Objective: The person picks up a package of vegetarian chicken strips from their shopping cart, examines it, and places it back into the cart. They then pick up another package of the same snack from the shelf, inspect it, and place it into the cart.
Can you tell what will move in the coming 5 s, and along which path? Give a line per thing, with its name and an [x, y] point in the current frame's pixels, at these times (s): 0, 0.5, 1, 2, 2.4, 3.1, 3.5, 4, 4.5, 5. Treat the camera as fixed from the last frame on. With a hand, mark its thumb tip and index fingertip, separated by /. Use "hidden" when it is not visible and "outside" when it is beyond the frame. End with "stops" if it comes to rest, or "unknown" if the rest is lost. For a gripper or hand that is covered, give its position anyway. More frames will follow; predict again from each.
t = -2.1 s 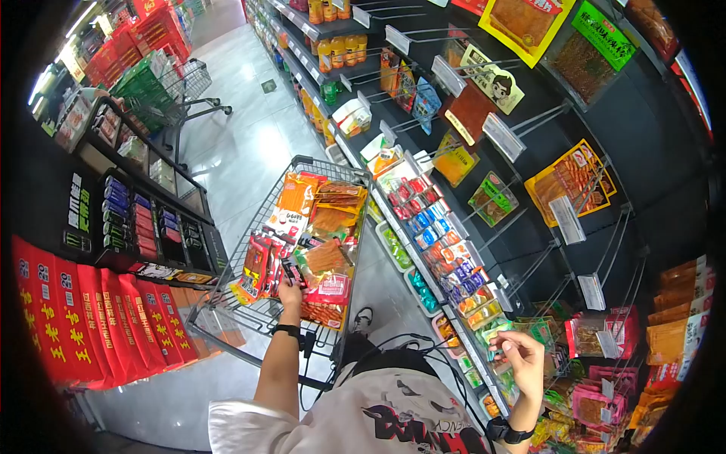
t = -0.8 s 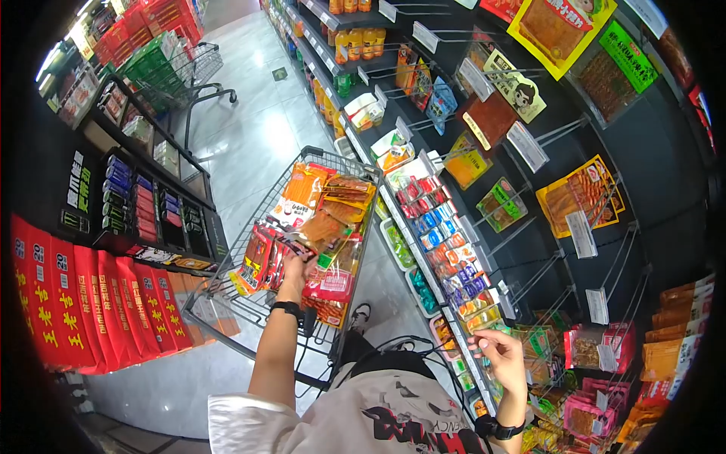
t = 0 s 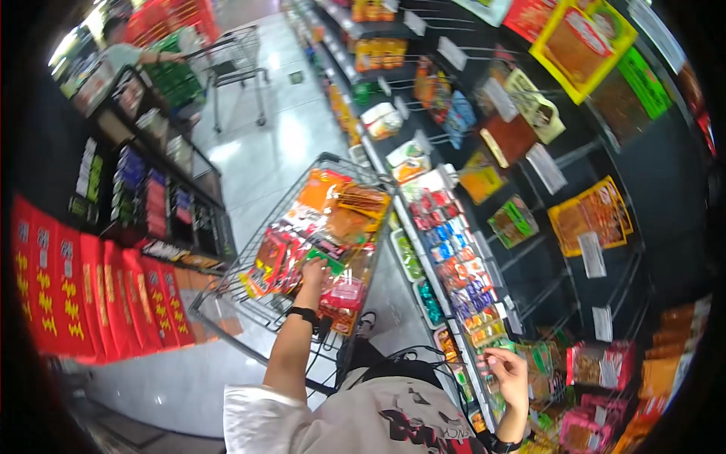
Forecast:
yellow and red vegetarian chicken strips packet: [268, 263] [263, 261] [269, 257] [540, 349] [577, 358] [584, 376] [587, 366] [601, 376] [603, 385] [610, 397]
left hand: [323, 260]/[323, 257] [268, 272]/[275, 268] [258, 252]/[258, 249] [467, 343]/[469, 298] [510, 356]/[520, 319] [522, 363]/[535, 336] [523, 355]/[536, 327] [539, 360]/[555, 330] [548, 363]/[559, 342] [558, 375]/[568, 358]
right hand: [490, 359]/[487, 352] [464, 349]/[459, 341] [459, 350]/[454, 343] [502, 350]/[497, 338] [528, 365]/[526, 351] [529, 375]/[535, 359] [533, 365]/[538, 348] [547, 367]/[548, 350] [549, 375]/[553, 359] [557, 385]/[558, 370]

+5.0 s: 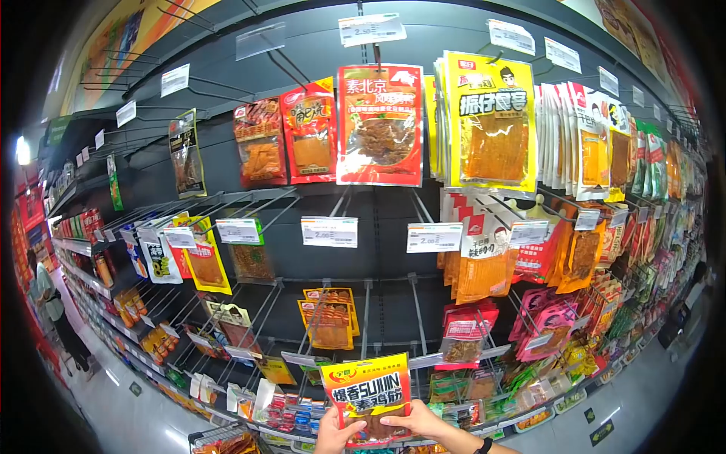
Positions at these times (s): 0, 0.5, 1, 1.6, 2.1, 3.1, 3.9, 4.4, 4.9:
yellow and red vegetarian chicken strips packet: [369, 400] [395, 394] [392, 404] [353, 413] [343, 414] [336, 415] [360, 408] [393, 408] [434, 419]
left hand: [361, 421]/[355, 409] [387, 415]/[381, 396] [386, 427]/[379, 408] [349, 434]/[338, 416] [340, 433]/[327, 416] [333, 437]/[321, 418] [358, 430]/[347, 411] [383, 428]/[379, 411] [401, 427]/[404, 419]
right hand: [383, 420]/[380, 412] [407, 415]/[403, 407] [403, 422]/[400, 415] [365, 430]/[361, 422] [356, 431]/[354, 421] [349, 433]/[346, 421] [374, 427]/[370, 419] [407, 426]/[402, 417] [439, 436]/[437, 424]

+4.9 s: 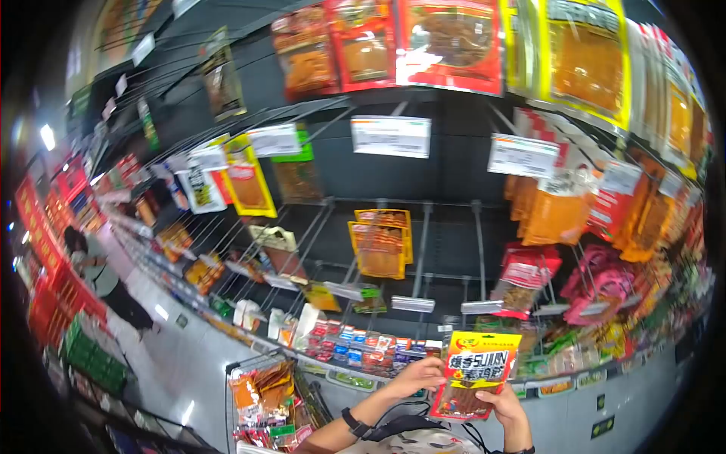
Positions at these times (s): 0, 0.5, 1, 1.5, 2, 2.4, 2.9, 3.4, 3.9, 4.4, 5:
metal shopping cart: [270, 409] [270, 409] [270, 409] [270, 409] [270, 409] [270, 409] [282, 446] [271, 444] [250, 429] [240, 431] [224, 416]
yellow and red vegetarian chicken strips packet: [475, 376] [416, 373] [364, 376] [346, 377] [340, 387] [386, 392] [403, 408] [411, 416] [377, 418] [326, 427] [298, 398]
left hand: [440, 380]/[445, 370] [386, 382]/[388, 372] [326, 398]/[328, 389] [328, 398]/[332, 388] [322, 410]/[321, 401] outside outside outside outside outside outside
right hand: [475, 397]/[476, 382] [425, 392]/[423, 379] [376, 390]/[373, 382] [360, 391]/[359, 382] [356, 404]/[356, 392] [401, 410]/[398, 400] [423, 429]/[415, 413] [425, 435]/[418, 418] [388, 437]/[386, 423] [336, 443]/[336, 430] [307, 412]/[307, 403]

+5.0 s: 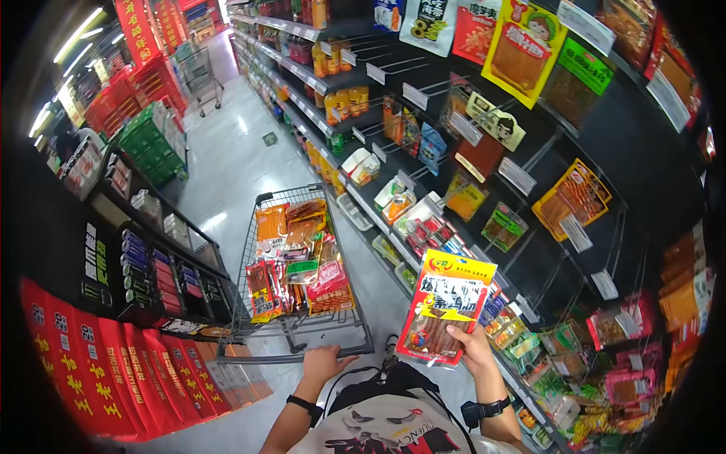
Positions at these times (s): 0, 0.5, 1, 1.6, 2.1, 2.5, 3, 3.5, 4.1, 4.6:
metal shopping cart: [297, 270] [276, 240] [257, 226] [247, 208] [247, 199] stops
yellow and red vegetarian chicken strips packet: [446, 308] [408, 271] [372, 233] [354, 199] [355, 180] [363, 170] [369, 167] [383, 145] stops
left hand: [356, 359]/[334, 356] [341, 286]/[321, 290] [314, 237]/[297, 239] [292, 210]/[285, 203] [348, 143]/[349, 145] [353, 139]/[353, 142] [358, 132]/[358, 135] [366, 125]/[366, 122] [215, 208]/[217, 200] [213, 211]/[213, 210]
right hand: [449, 329]/[449, 317] [421, 281]/[417, 273] [364, 227]/[366, 226] [353, 183]/[353, 188] [353, 167]/[353, 172] [369, 159]/[369, 165] [375, 160]/[377, 165] [365, 177]/[373, 174] [350, 232]/[351, 236] [348, 221]/[349, 224]

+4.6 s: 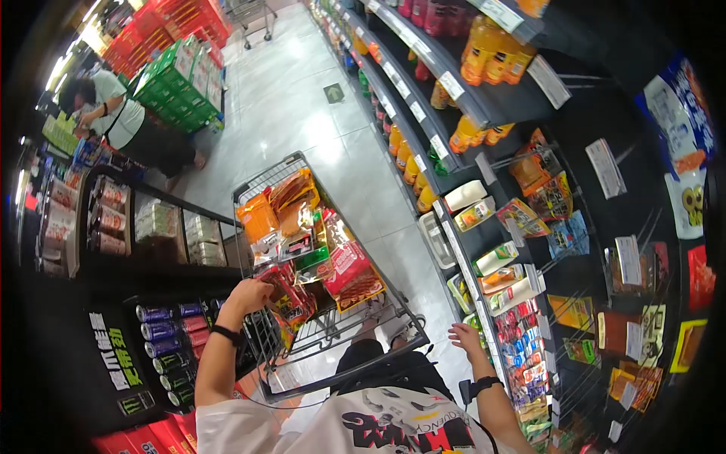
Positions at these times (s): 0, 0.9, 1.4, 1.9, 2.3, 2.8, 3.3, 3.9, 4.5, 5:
yellow and red vegetarian chicken strips packet: [284, 300] [442, 277] [460, 278] [477, 257] [497, 245] [504, 238] [518, 227] stops
yellow and red vegetarian chicken strips packet: hidden hidden hidden hidden hidden hidden [338, 278] [280, 296] [289, 296] [408, 273]
left hand: [265, 298]/[265, 297] [395, 316]/[388, 307] [463, 259]/[467, 251] [478, 242]/[478, 242] [504, 228]/[504, 228] [514, 220]/[510, 221] [514, 219]/[513, 210] [283, 294]/[286, 283] [279, 295]/[281, 291] [354, 288]/[359, 260]
right hand: [455, 329]/[452, 326] [472, 275]/[465, 263] [491, 286]/[483, 280] [502, 264]/[497, 261] [515, 257]/[512, 254] [524, 251]/[519, 246] [515, 263]/[521, 259] [450, 336]/[450, 338] [452, 331]/[448, 331] [477, 327]/[476, 309]

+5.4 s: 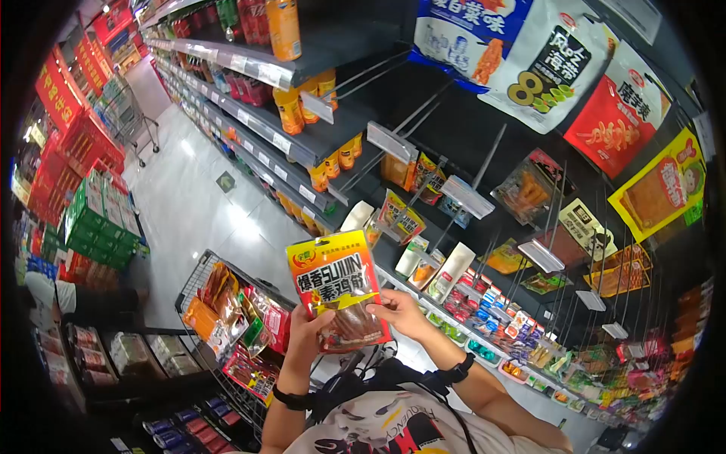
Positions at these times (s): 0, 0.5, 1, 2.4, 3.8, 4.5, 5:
yellow and red vegetarian chicken strips packet: [338, 292] [344, 295] [380, 265] [399, 222] stops
yellow and red vegetarian chicken strips packet: [252, 373] [252, 373] [252, 373] [252, 373] [251, 374] [268, 362] [326, 330]
left hand: [331, 313]/[330, 297] [341, 313]/[337, 298] [364, 262]/[366, 256] [376, 232]/[372, 223] [260, 379]/[259, 375] [241, 357]/[242, 345] [311, 337]/[314, 322]
right hand: [369, 309]/[363, 299] [373, 311]/[367, 302] [401, 264]/[396, 260] [418, 229]/[416, 228] [445, 374]/[442, 371] [359, 378]/[363, 352] [361, 340]/[360, 332]

